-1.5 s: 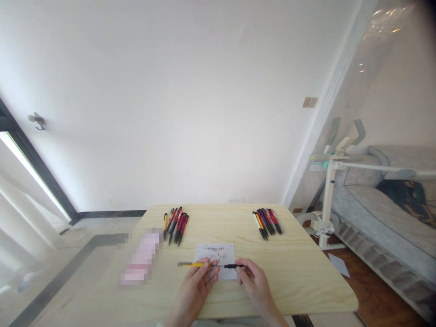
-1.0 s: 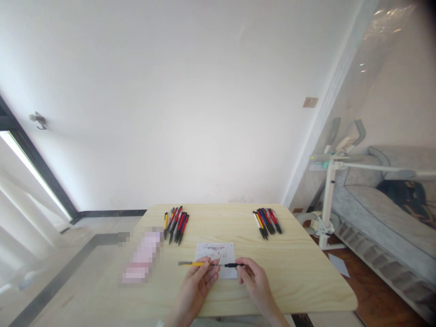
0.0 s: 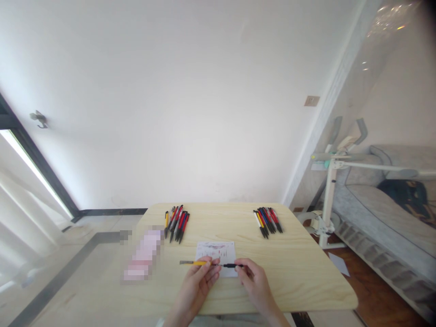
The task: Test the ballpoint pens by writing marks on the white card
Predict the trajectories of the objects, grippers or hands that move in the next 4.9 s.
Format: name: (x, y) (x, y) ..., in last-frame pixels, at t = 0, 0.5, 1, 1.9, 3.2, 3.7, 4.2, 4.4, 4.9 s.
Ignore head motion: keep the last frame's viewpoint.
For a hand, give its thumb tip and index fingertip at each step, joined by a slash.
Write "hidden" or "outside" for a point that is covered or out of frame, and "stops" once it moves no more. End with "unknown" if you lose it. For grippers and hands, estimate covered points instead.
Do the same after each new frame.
right hand: (238, 268)/(234, 264) (235, 270)/(232, 267) (235, 270)/(231, 266) (233, 272)/(230, 268) (232, 274)/(227, 269) (231, 274)/(229, 271) (231, 272)/(229, 272) stops

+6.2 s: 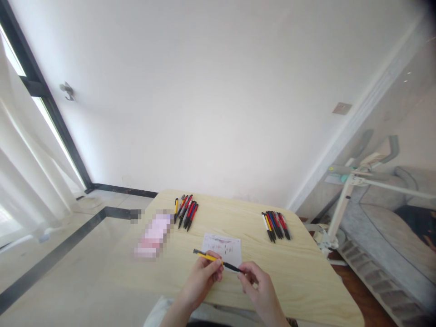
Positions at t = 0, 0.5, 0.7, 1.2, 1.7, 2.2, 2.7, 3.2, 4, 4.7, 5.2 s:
left hand: (220, 260)/(218, 260) (218, 257)/(216, 259) (214, 254)/(213, 256) (216, 255)/(216, 256) (217, 256)/(217, 255) (214, 254)/(215, 275) (216, 259)/(210, 281) (216, 258)/(213, 279) stops
right hand: (240, 274)/(238, 272) (243, 272)/(237, 272) (238, 265)/(233, 267) (232, 274)/(231, 277) (233, 272)/(232, 274) (240, 269)/(237, 270) (240, 270)/(236, 270) (239, 270)/(235, 269) (239, 268)/(234, 273) (238, 266)/(237, 283) (243, 263)/(235, 275)

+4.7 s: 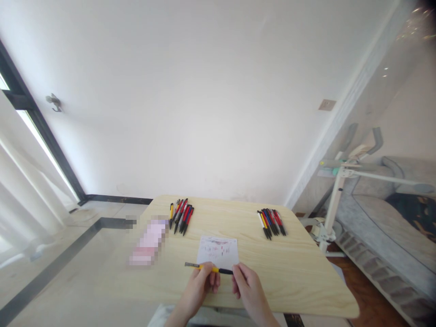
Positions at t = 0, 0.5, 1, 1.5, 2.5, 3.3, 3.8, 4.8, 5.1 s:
right hand: (234, 266)/(234, 284) (239, 263)/(232, 275) (233, 273)/(232, 271) (233, 272)/(231, 270) (234, 273)/(231, 272) (234, 271)/(231, 271) (234, 271)/(230, 274) (233, 269)/(230, 270) (233, 270)/(232, 267)

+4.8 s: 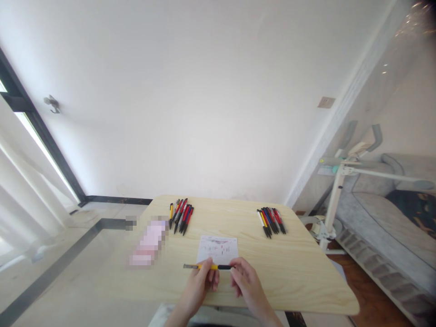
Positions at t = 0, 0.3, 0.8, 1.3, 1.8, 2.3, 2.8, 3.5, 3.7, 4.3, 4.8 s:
right hand: (233, 268)/(230, 269) (233, 269)/(232, 266) (235, 265)/(231, 266) (235, 267)/(230, 268) (234, 268)/(234, 283) (234, 268)/(232, 282) (234, 272)/(229, 268) (232, 272)/(227, 267) (232, 271)/(226, 268) (232, 273)/(234, 289) (232, 271)/(234, 289)

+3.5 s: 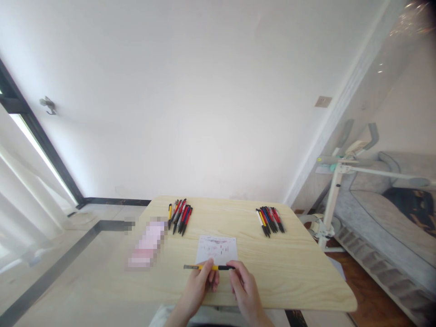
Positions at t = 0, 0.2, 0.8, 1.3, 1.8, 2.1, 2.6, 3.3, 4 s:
right hand: (232, 272)/(226, 267) (231, 271)/(226, 267) (231, 272)/(233, 288) (231, 270)/(233, 288) (229, 276)/(227, 272) (230, 275)/(227, 271) (231, 274)/(225, 269) (230, 273)/(228, 285) (229, 273)/(226, 275)

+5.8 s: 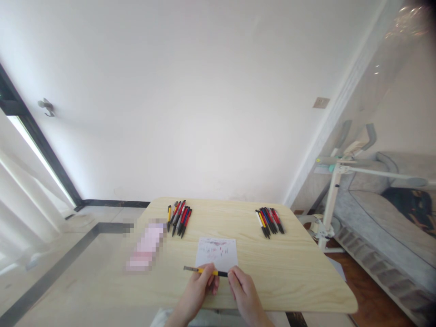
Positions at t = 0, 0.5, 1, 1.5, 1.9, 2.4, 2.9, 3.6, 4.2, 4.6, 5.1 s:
yellow ballpoint pen with black grip: (212, 272) (212, 273) (209, 275) (210, 276) (209, 278) (211, 273) (215, 265) (215, 276) (219, 279) (229, 270) (233, 270)
right hand: (229, 274)/(231, 289) (229, 269)/(231, 286) (228, 276)/(226, 288) (226, 282)/(226, 293) (224, 277)/(229, 295) (226, 279)/(227, 292) (229, 272)/(229, 289) (223, 289)/(220, 299) (220, 292)/(217, 294) (225, 277)/(226, 279) (229, 273)/(230, 276)

